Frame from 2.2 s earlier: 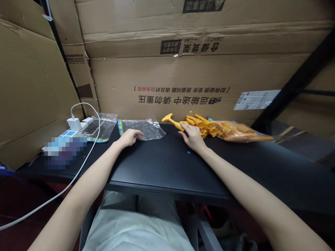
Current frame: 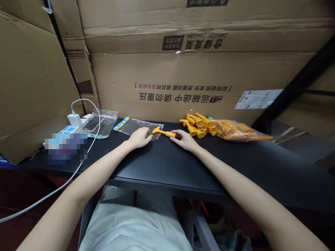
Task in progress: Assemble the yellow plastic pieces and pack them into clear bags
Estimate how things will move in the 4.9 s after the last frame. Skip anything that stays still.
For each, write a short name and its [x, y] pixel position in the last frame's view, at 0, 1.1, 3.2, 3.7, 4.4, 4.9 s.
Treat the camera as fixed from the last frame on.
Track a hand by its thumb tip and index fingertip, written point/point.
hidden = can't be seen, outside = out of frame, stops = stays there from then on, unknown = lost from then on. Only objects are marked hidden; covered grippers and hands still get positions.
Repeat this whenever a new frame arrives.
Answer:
clear plastic bag with blue header: [137, 128] [143, 128] [161, 134] [162, 135] [142, 130] [138, 129]
yellow plastic horn piece: [164, 132] [166, 130] [149, 134] [149, 136] [133, 133] [133, 133]
left hand: [152, 136]/[150, 135] [162, 135]/[161, 133] [140, 136]/[142, 131] [142, 134]/[146, 131] [129, 129]/[128, 131] [126, 129]/[128, 129]
right hand: [171, 138]/[169, 133] [164, 133]/[161, 131] [152, 141]/[150, 136] [151, 142]/[150, 136] [180, 125]/[178, 121] [185, 130]/[187, 126]

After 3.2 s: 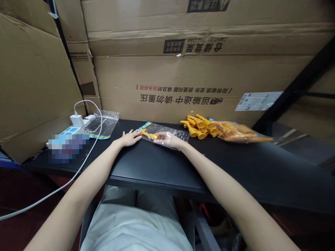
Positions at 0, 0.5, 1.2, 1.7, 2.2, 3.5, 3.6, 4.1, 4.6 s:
clear plastic bag with blue header: [162, 135] [163, 136] [143, 130] [139, 130] [140, 130] [156, 139] [156, 139] [156, 140] [148, 133]
yellow plastic horn piece: [150, 135] [150, 137] [138, 136] stops
yellow plastic horn piece: hidden hidden [183, 123] [184, 124] [176, 121] [152, 133] [153, 133] [152, 133] [140, 127]
left hand: [141, 137]/[143, 132] [143, 135]/[147, 132] [130, 130]/[130, 131] [127, 130]/[129, 130] [128, 129]/[130, 131] [144, 138]/[149, 136] [144, 138]/[149, 135] [145, 138]/[149, 136] [137, 133]/[139, 131]
right hand: [153, 142]/[151, 137] [152, 143]/[151, 137] [181, 126]/[179, 122] [185, 131]/[188, 127] [179, 126]/[179, 122] [159, 139]/[156, 135] [158, 137]/[155, 134] [159, 141]/[155, 135] [156, 131]/[154, 127]

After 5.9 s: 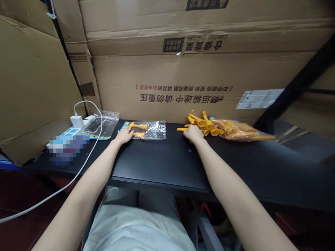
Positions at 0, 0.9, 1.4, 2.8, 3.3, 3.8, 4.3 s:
clear plastic bag with blue header: [144, 130] [144, 129] [145, 134] [147, 135] [148, 135] [149, 137] [150, 137]
yellow plastic horn piece: [184, 129] [172, 124] [158, 133] [152, 132] [150, 130] [152, 137] [151, 134]
left hand: [133, 130]/[134, 128] [132, 130]/[133, 130] [132, 132]/[136, 125] [138, 134]/[135, 129] [139, 133]/[135, 128] [139, 133]/[137, 127] [136, 133]/[137, 129]
right hand: [185, 130]/[187, 128] [176, 128]/[175, 128] [161, 135]/[160, 134] [161, 133]/[161, 133] [157, 135]/[152, 132] [155, 131]/[152, 134] [152, 138]/[152, 136]

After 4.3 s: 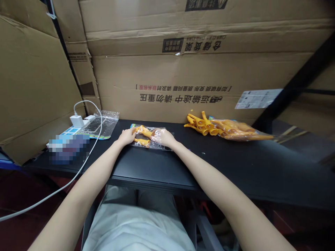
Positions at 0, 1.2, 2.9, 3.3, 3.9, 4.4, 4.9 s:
clear plastic bag with blue header: [149, 137] [146, 134] [140, 130] [140, 130] [140, 130] [140, 130] [143, 132]
yellow plastic horn piece: [151, 134] [151, 132] [146, 127] [146, 127] [146, 127] [146, 127] hidden
yellow plastic horn piece: hidden [199, 122] hidden [192, 113] [162, 133] [163, 132] [153, 131]
right hand: [151, 137]/[152, 135] [155, 131]/[151, 129] unknown

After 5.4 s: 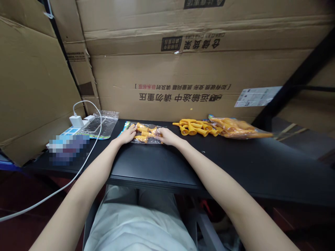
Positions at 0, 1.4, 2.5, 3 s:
yellow plastic horn piece: [184, 129] [184, 129] [175, 129] [173, 131]
left hand: [135, 132]/[138, 128] [136, 129]/[138, 124] [132, 128]/[131, 124] [132, 128]/[132, 124]
right hand: [155, 137]/[155, 138] [153, 133]/[153, 134] [178, 127]/[172, 126] [176, 131]/[168, 131]

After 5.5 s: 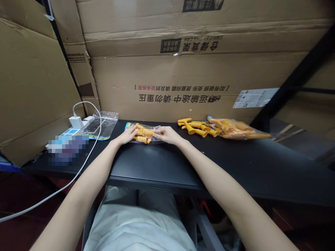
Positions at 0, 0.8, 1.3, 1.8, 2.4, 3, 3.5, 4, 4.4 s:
yellow plastic horn piece: hidden [154, 136] [153, 136] [151, 134] [149, 137] [149, 136] [150, 136] [147, 134] [147, 134]
left hand: [138, 130]/[138, 125] [141, 131]/[140, 127] [140, 131]/[138, 125] [138, 128]/[138, 124] [138, 129]/[139, 124] [137, 127]/[138, 124] [133, 124]/[136, 122] [133, 129]/[135, 123] [129, 128]/[132, 122]

